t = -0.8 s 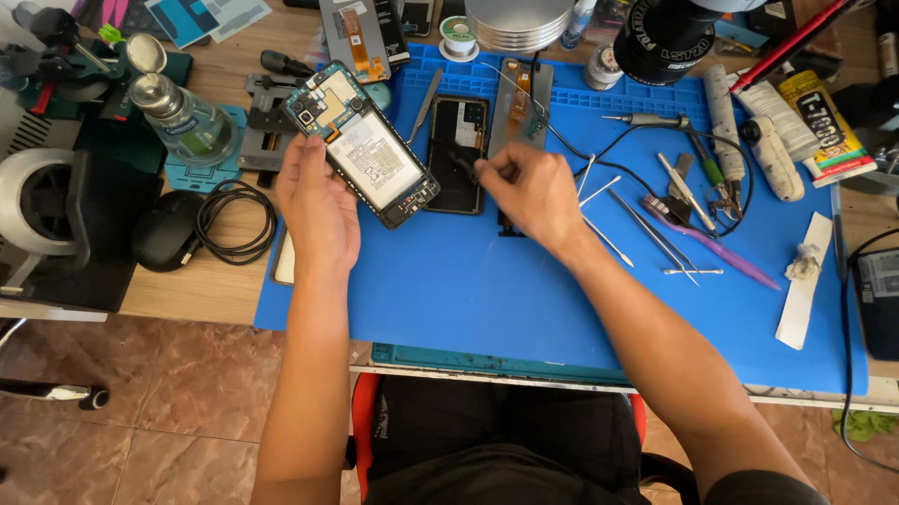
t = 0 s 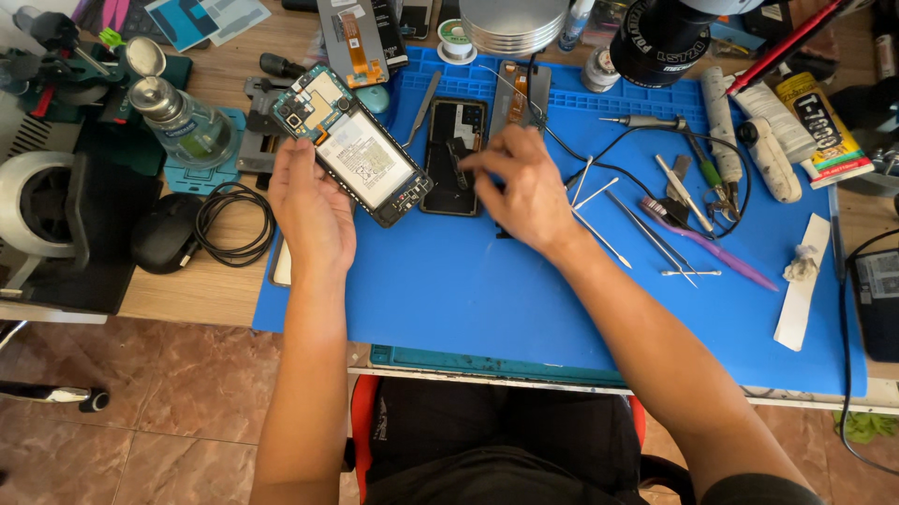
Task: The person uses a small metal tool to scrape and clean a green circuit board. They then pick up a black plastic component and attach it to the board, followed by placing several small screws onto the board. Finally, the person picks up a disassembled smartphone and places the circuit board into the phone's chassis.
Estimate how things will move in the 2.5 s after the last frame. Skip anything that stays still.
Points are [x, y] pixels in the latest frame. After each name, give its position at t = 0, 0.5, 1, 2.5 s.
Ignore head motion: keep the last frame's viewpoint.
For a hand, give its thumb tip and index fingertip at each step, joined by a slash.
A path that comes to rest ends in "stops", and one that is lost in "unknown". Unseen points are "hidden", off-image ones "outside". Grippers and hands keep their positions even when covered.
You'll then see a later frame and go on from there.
disassembled smartphone chassis with circuit board and battery: [351, 146] [353, 147] [353, 145] [376, 152]
small black plastic component: [458, 163] [462, 153] [471, 130] [445, 177]
left hand: [303, 146]/[310, 139] [303, 145]/[310, 139] [305, 147]/[313, 139] [327, 139]/[333, 131]
right hand: [480, 164]/[470, 169] [469, 172]/[478, 158] [488, 154]/[485, 146] [517, 208]/[524, 180]

